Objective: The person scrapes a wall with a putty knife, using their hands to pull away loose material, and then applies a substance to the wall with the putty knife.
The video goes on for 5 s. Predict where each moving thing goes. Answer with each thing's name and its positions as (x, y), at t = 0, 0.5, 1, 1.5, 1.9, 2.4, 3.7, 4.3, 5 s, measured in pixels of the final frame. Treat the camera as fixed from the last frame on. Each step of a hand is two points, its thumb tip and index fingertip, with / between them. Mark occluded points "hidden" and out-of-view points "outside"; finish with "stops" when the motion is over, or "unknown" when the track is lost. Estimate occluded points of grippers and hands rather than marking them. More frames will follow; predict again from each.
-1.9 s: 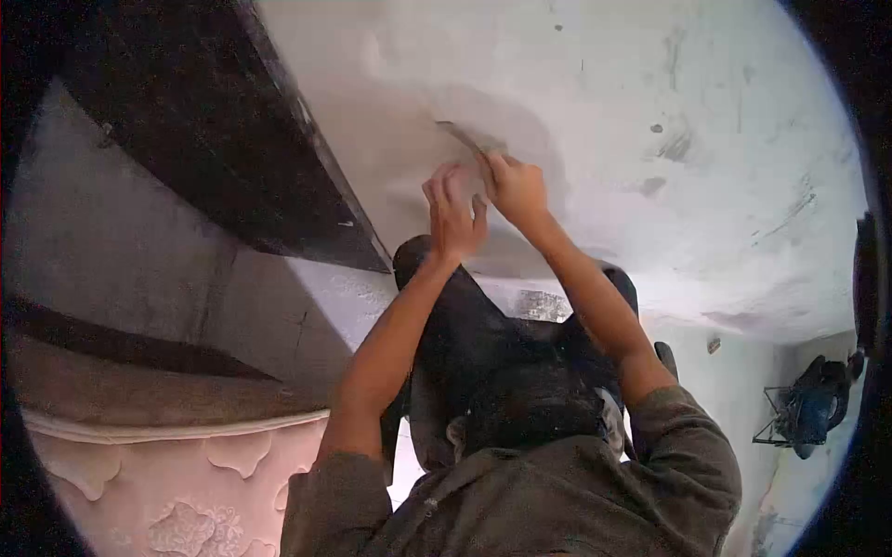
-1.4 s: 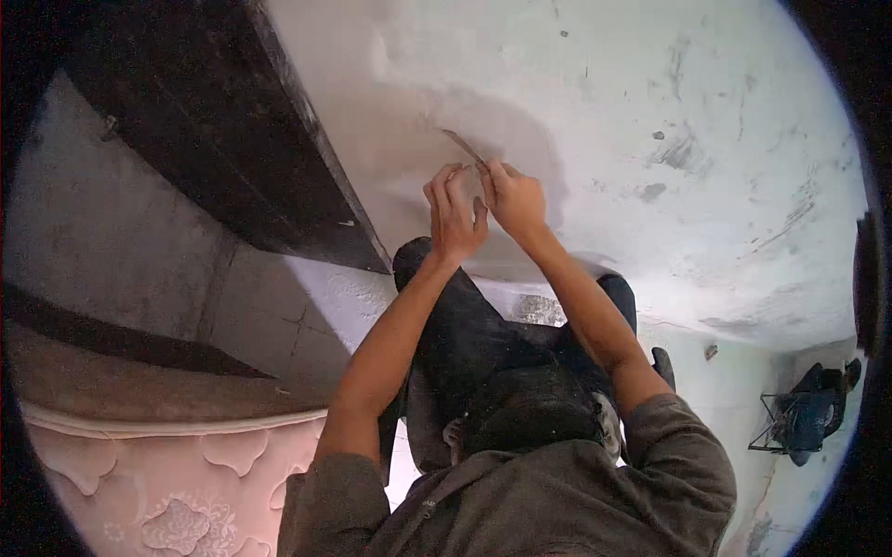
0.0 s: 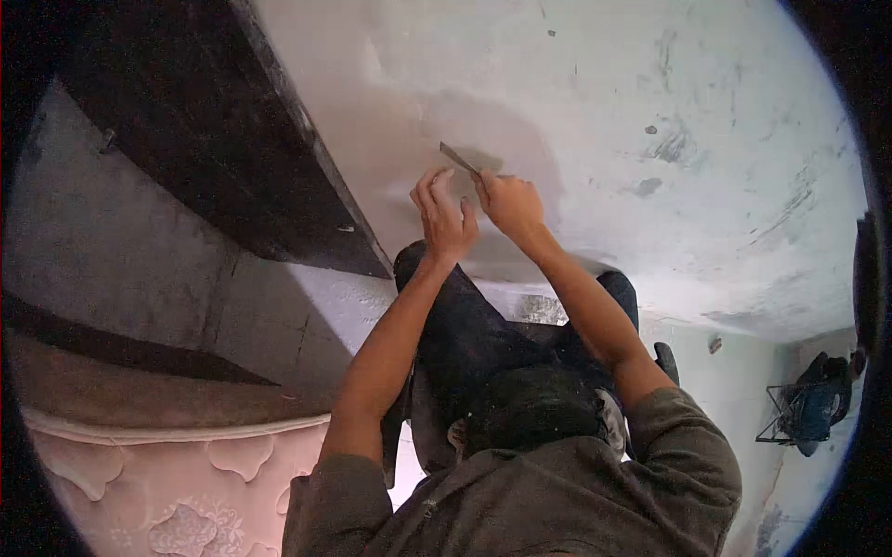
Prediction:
metal putty knife with wooden handle: (470, 167) (501, 197) (500, 181) (461, 137) (461, 140) (456, 135) (450, 127) (442, 117) (439, 107)
left hand: (464, 198)/(451, 168) (468, 183)/(473, 194) (466, 184)/(471, 185) (462, 157)/(438, 125) (457, 157)/(433, 126) (455, 160)/(438, 128) (454, 160)/(434, 124) (453, 168)/(440, 137) (439, 164)/(432, 130)
right hand: (477, 182)/(486, 180) (498, 214)/(504, 224) (517, 207)/(523, 194) (470, 169)/(478, 143) (467, 173)/(475, 145) (467, 167)/(470, 148) (466, 158)/(471, 145) (463, 148)/(468, 139) (457, 134)/(464, 128)

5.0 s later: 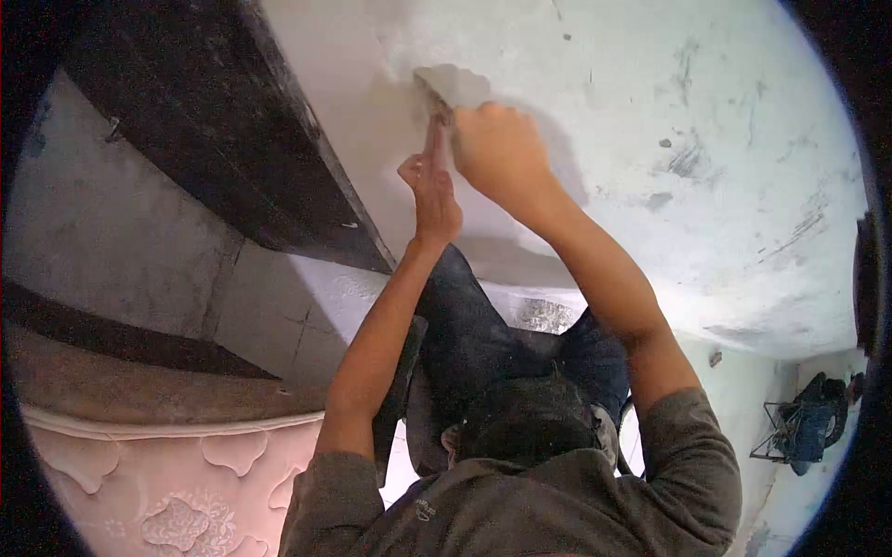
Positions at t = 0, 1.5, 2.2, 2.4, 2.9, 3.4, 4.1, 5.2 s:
metal putty knife with wooden handle: (445, 109) (452, 124) (439, 127) (452, 129) (453, 122) (444, 114) (433, 108) (434, 114)
right hand: (461, 139)/(469, 132) (446, 139)/(462, 154) (433, 133)/(446, 145) (447, 142)/(458, 154) (443, 128)/(458, 151) (437, 133)/(452, 145) (437, 121)/(452, 127) (435, 130)/(445, 127)

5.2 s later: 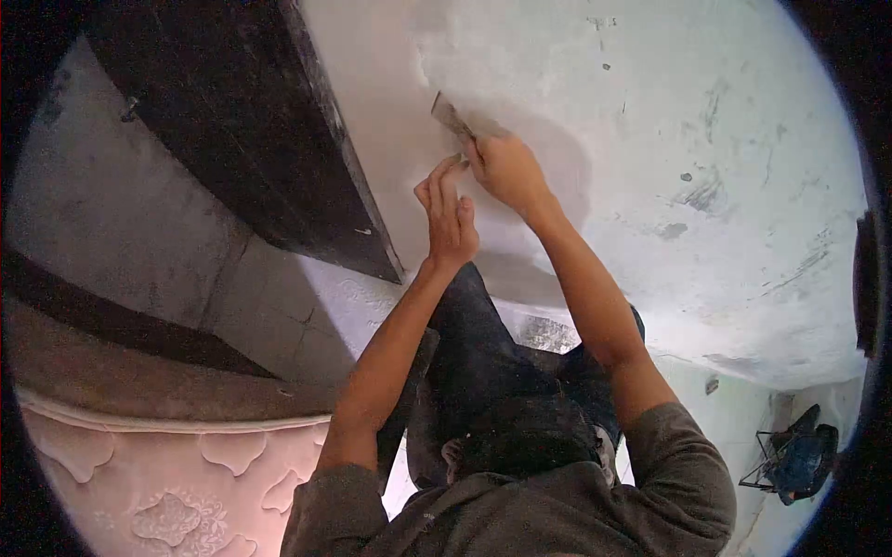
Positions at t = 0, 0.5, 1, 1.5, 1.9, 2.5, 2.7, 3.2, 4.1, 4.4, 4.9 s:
metal putty knife with wooden handle: (464, 131) (466, 126) (485, 155) (500, 220) (485, 141) (468, 122) (473, 129) (466, 122) (463, 113) stops
left hand: (470, 194)/(464, 161) (469, 196)/(465, 167) (456, 196)/(456, 181) (473, 195)/(484, 198) (457, 170)/(442, 139) (459, 148)/(453, 112) (461, 154)/(455, 117) (451, 150)/(449, 117) (454, 164)/(450, 122) (455, 156)/(450, 119) (448, 154)/(451, 117)
right hand: (464, 147)/(474, 144) (470, 137)/(481, 138) (481, 167)/(494, 182) (501, 230)/(500, 238) (489, 156)/(498, 159) (463, 146)/(473, 146) (467, 154)/(477, 153) (463, 146)/(468, 149) (461, 136)/(469, 142) (463, 137)/(472, 146) (465, 135)/(471, 138)

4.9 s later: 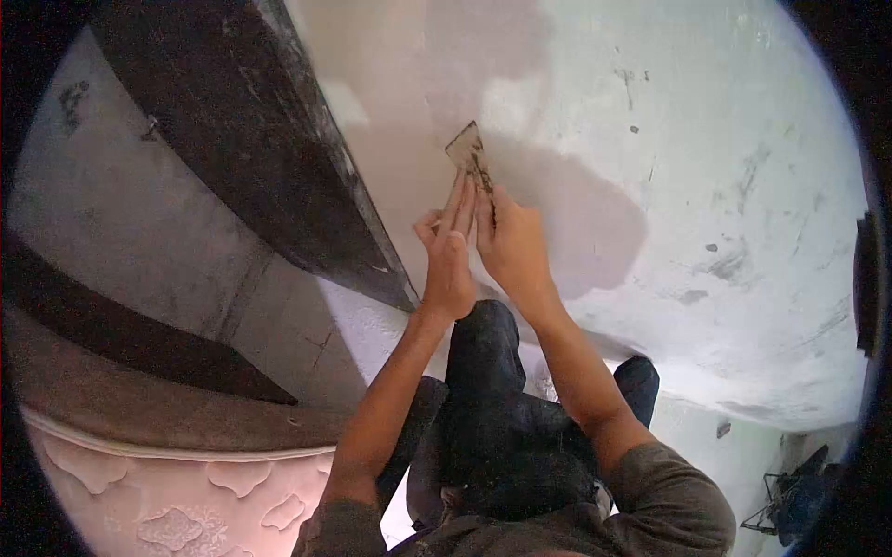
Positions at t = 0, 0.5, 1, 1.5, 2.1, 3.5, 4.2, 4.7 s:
metal putty knife with wooden handle: (478, 170) (456, 159) (531, 226) (591, 342) (579, 336) (597, 343) (557, 296) (541, 271)
left hand: (456, 228)/(463, 180) (454, 227)/(459, 181) (462, 211)/(460, 202) (572, 312)/(566, 324) (542, 299)/(545, 320) (555, 312)/(558, 333) (513, 279)/(513, 298) (521, 283)/(509, 260)
right hand: (478, 201)/(485, 203) (462, 199)/(471, 193) (535, 237)/(533, 256) (588, 371)/(589, 373) (581, 380)/(581, 373) (608, 386)/(618, 371) (579, 319)/(579, 316) (549, 289)/(555, 288)

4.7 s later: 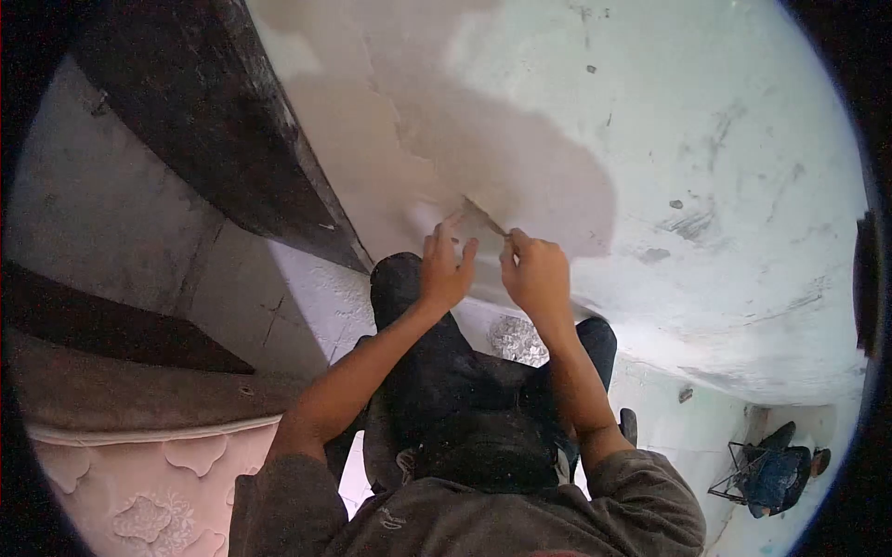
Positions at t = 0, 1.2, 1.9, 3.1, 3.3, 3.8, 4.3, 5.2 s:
metal putty knife with wooden handle: (496, 227) (514, 250) (488, 207) (474, 204) (466, 207) (475, 199) (467, 194) (466, 188)
left hand: (474, 240)/(462, 216) (469, 234)/(467, 233) (458, 221)/(450, 209) stops
right hand: (505, 246)/(511, 245) (532, 274)/(529, 264) (495, 228)/(499, 227) (477, 226)/(481, 223) (476, 224)/(479, 222) (475, 224)/(479, 221) (470, 218)/(475, 213) (467, 214)/(475, 208)

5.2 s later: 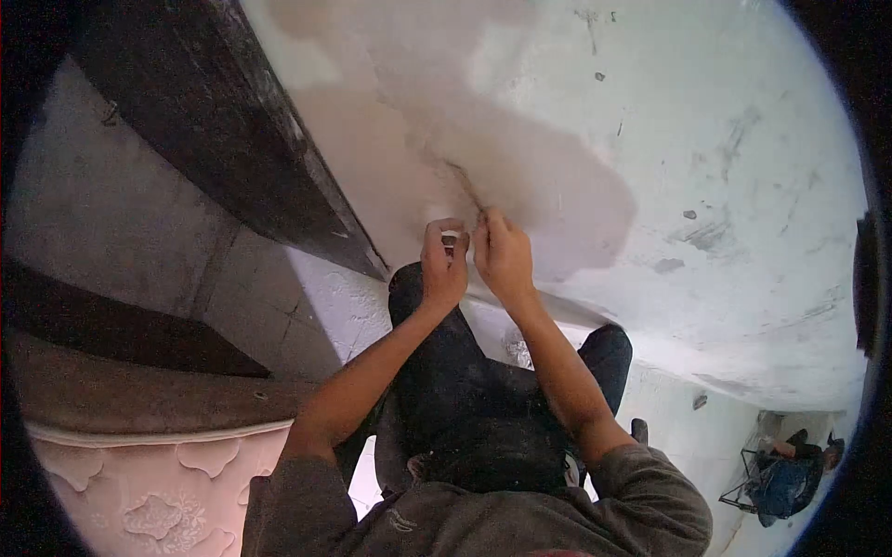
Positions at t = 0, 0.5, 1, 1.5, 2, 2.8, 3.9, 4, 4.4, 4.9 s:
metal putty knife with wooden handle: (475, 199) (485, 195) (480, 193) (466, 201) (465, 203) (468, 190) (458, 204) (479, 196) (478, 203) (481, 215)
left hand: (464, 233)/(458, 224) (450, 222)/(449, 217) (452, 227)/(445, 192) (455, 231)/(443, 197) (462, 233)/(451, 203) (455, 229)/(446, 202) (457, 235)/(451, 211) stops

